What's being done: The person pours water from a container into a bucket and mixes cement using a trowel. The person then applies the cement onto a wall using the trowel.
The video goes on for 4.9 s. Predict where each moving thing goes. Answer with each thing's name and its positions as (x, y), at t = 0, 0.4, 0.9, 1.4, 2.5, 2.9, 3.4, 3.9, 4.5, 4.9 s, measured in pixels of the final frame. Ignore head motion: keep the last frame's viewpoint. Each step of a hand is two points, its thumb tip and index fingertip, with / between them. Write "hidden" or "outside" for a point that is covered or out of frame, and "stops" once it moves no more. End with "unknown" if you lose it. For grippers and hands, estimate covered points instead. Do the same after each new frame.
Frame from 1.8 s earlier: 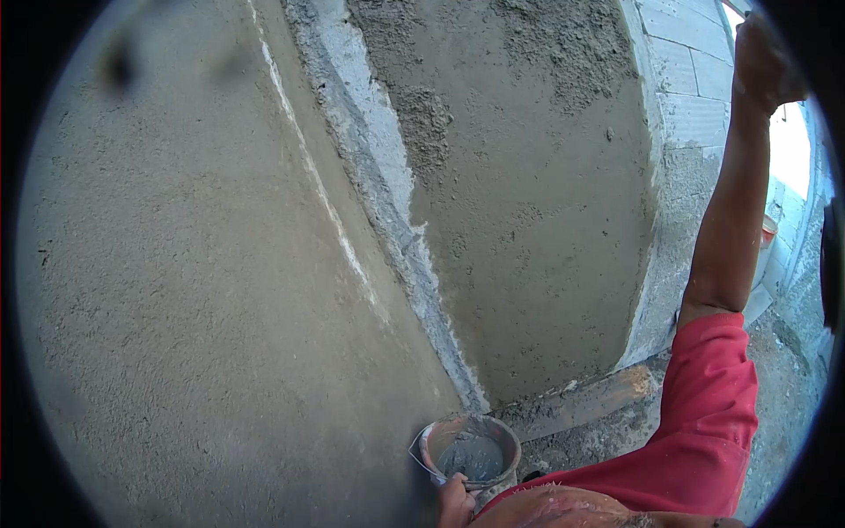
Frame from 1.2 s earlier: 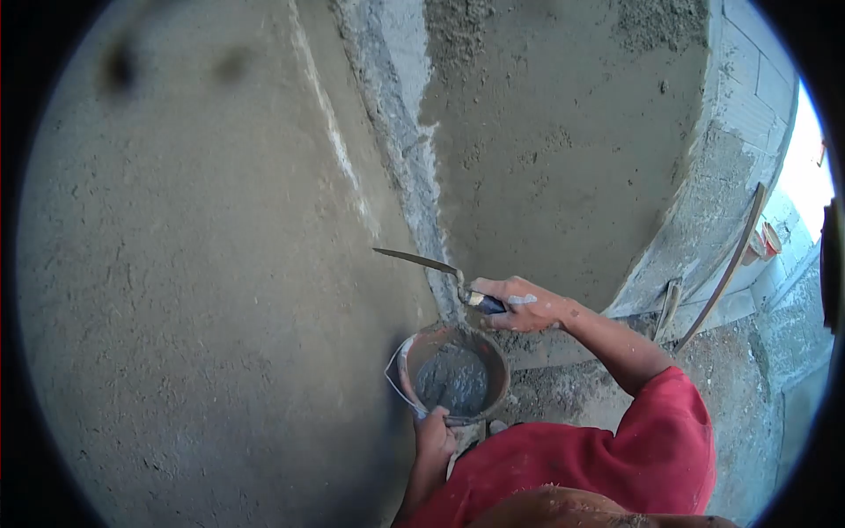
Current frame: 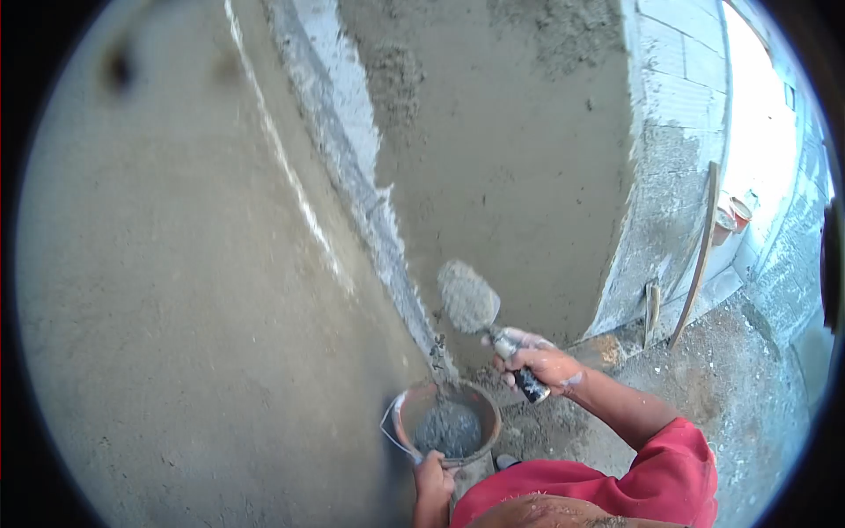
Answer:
cement-coated orange bucket: (446, 424) (444, 420) (442, 405) (445, 406) (445, 420) (455, 421) (458, 429) (442, 419) (439, 409) (439, 403)
metal trowel with dark handle: (490, 330) hidden (512, 7) (461, 372) hidden hidden (509, 298) (443, 416) (450, 404) (451, 429)
left hand: (442, 458)/(424, 441) (436, 447)/(424, 433) (432, 428)/(432, 427) (438, 438)/(426, 426) (437, 445)/(431, 434) (439, 449)/(438, 440) (443, 458)/(439, 447) (442, 450)/(416, 426) (438, 442)/(399, 410) (438, 438)/(405, 397)

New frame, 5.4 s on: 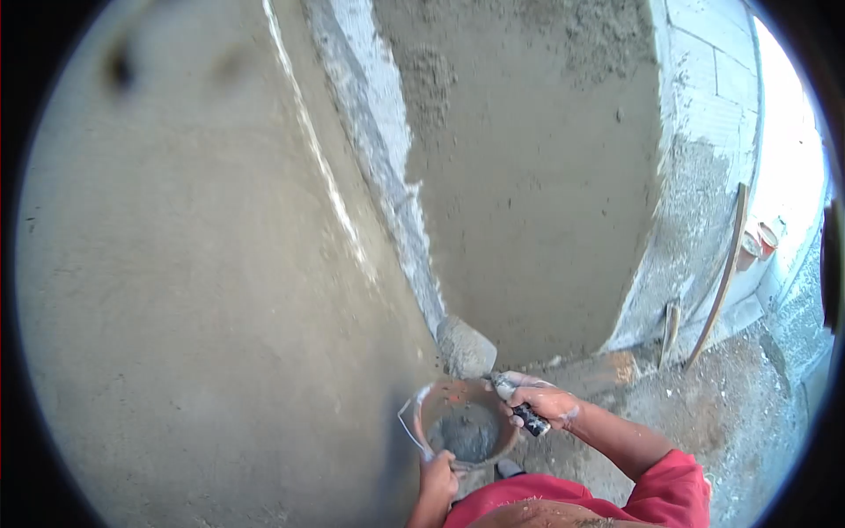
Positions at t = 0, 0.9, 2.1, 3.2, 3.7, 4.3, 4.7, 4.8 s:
cement-coated orange bucket: (466, 424) (464, 375) (463, 403) (460, 388) (454, 372) (454, 385) (459, 390) (458, 390)
metal trowel with dark handle: (488, 374) hidden (472, 427) hidden (412, 107) (475, 383) (477, 417) (478, 411)
left hand: (451, 454)/(433, 436) (440, 403)/(439, 400) (457, 440)/(425, 394) (440, 412)/(431, 405) (434, 395)/(442, 401) (442, 435)/(411, 397) (452, 428)/(421, 390) (450, 428)/(423, 396)

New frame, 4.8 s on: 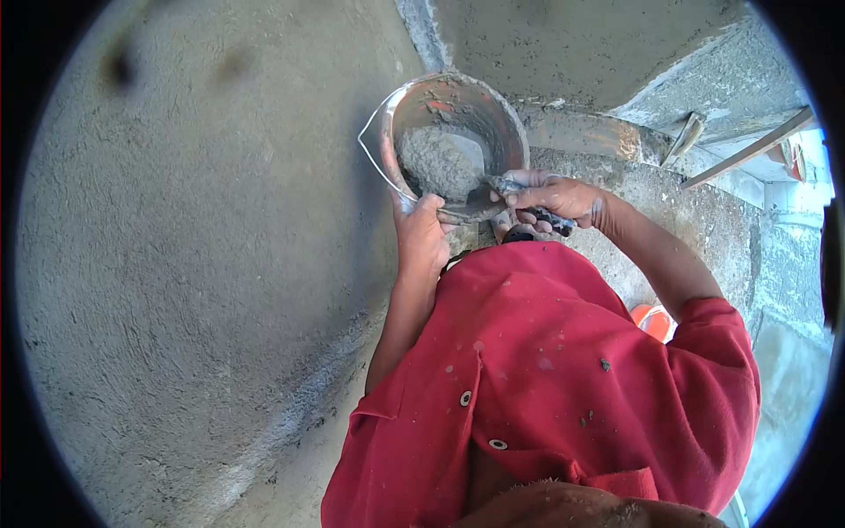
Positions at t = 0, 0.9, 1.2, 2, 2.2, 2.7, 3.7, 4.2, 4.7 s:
cement-coated orange bucket: (454, 144) (456, 122) (454, 96) (460, 130) (455, 142) (484, 167) (674, 287) (660, 354) (683, 270)
metal trowel with dark handle: (482, 180) hidden hidden (478, 126) (484, 139) (518, 131) (654, 269) (750, 336) hidden
left hand: (441, 203)/(401, 152) (430, 150)/(425, 138) (426, 120)/(428, 124) (445, 189)/(406, 137) (436, 199)/(397, 161) (474, 233)/(430, 205) (682, 323)/(652, 318) (680, 374)/(659, 385) (708, 295)/(692, 298)

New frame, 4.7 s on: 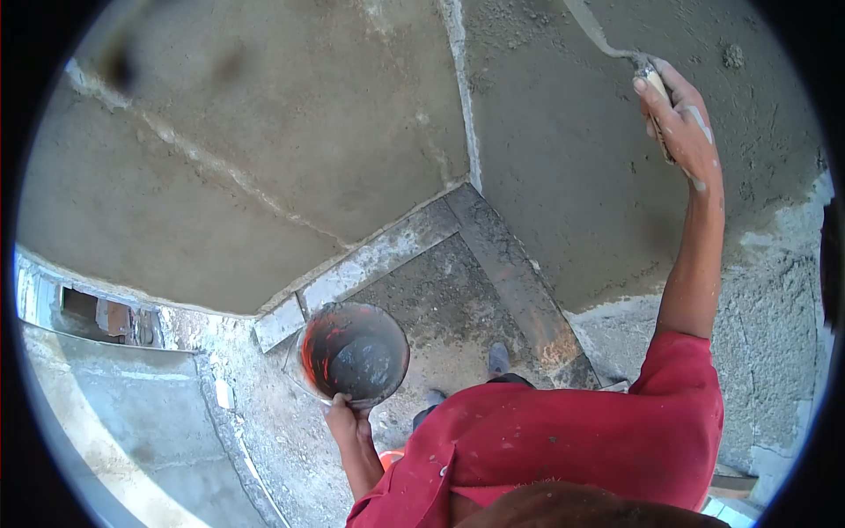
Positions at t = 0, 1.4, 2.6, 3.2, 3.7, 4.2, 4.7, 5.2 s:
cement-coated orange bucket: (353, 354) (341, 382) (365, 371) (299, 389) (381, 360) (427, 325) (343, 387) (336, 416)
metal trowel with dark handle: (626, 55) (346, 377) (399, 344) (328, 406) (630, 187) (456, 314) (387, 374) (382, 445)
left hand: (346, 396)/(339, 384) (334, 423)/(310, 401) (357, 424)/(328, 389) (304, 443)/(278, 420) (370, 401)/(352, 383) (402, 373)/(386, 343) (335, 429)/(314, 397) (338, 474)/(310, 453)
right hand: (633, 88)/(632, 78) (381, 385)/(377, 355) (434, 365)/(426, 350) (349, 415)/(342, 395) (638, 211)/(638, 204) (482, 346)/(473, 327) (411, 383)/(402, 363) (410, 455)/(401, 432)

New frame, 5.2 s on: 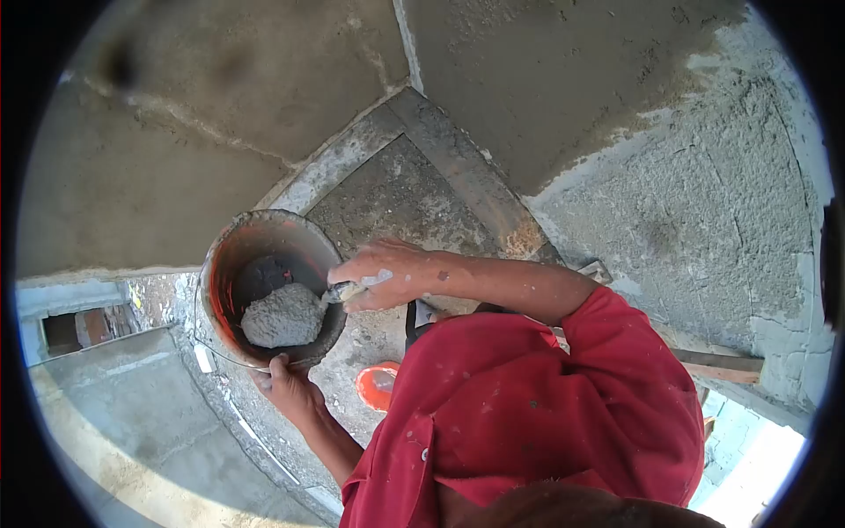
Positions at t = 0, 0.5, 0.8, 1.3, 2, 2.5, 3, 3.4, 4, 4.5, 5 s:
cement-coated orange bucket: (272, 286) (414, 253) (484, 221) (398, 271) (365, 308) (386, 292) (446, 264) (441, 269) (418, 283) (433, 292) (431, 260)
metal trowel with dark handle: (319, 302) (681, 118) (529, 202) (411, 258) (388, 309) (592, 261) (613, 212) (466, 213) (425, 290) (468, 272) (469, 300)
left hand: (282, 358)/(252, 340) (406, 307)/(380, 285) (457, 284)/(440, 244) (382, 332)/(353, 293) (350, 373)/(324, 331) (370, 357)/(346, 329) (423, 327)/(396, 283) (420, 325)/(396, 282) (399, 336)/(378, 299) (412, 356)/(388, 322) (410, 342)/(387, 321)
right hand: (352, 309)/(340, 285) (706, 150)/(697, 135) (558, 231)/(549, 198) (454, 295)/(450, 273) (427, 326)/(417, 300) (638, 269)/(642, 266) (655, 254)/(654, 215) (502, 277)/(492, 256) (476, 295)/(449, 277) (501, 279)/(492, 252) (508, 319)/(499, 284)

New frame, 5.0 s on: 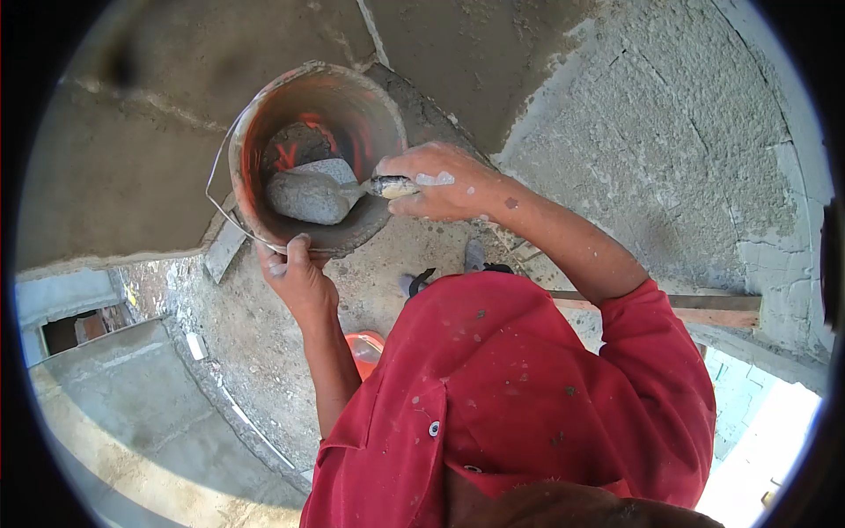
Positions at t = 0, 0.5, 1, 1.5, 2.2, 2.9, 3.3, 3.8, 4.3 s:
cement-coated orange bucket: (318, 157) (335, 233) (360, 169) (338, 171) (358, 173) (334, 243) (337, 289) (322, 265) (373, 279)
metal trowel with dark handle: (354, 190) (597, 10) (387, 108) (351, 177) (388, 176) (471, 212) (553, 57) hidden hidden
left hand: (302, 237)/(281, 216) (326, 282)/(311, 267) (350, 224)/(330, 195) (324, 224)/(310, 205) (331, 238)/(313, 212) (330, 287)/(316, 281) (337, 326)/(328, 320) (293, 255)/(279, 248) (583, 222)/(570, 223)
right hand: (397, 209)/(388, 177) (613, 33)/(617, 35) (431, 134)/(409, 118) (405, 189)/(378, 170) (424, 180)/(414, 170) (489, 204)/(490, 211) (573, 72)/(566, 74) (451, 185)/(447, 181) (448, 193)/(445, 189)

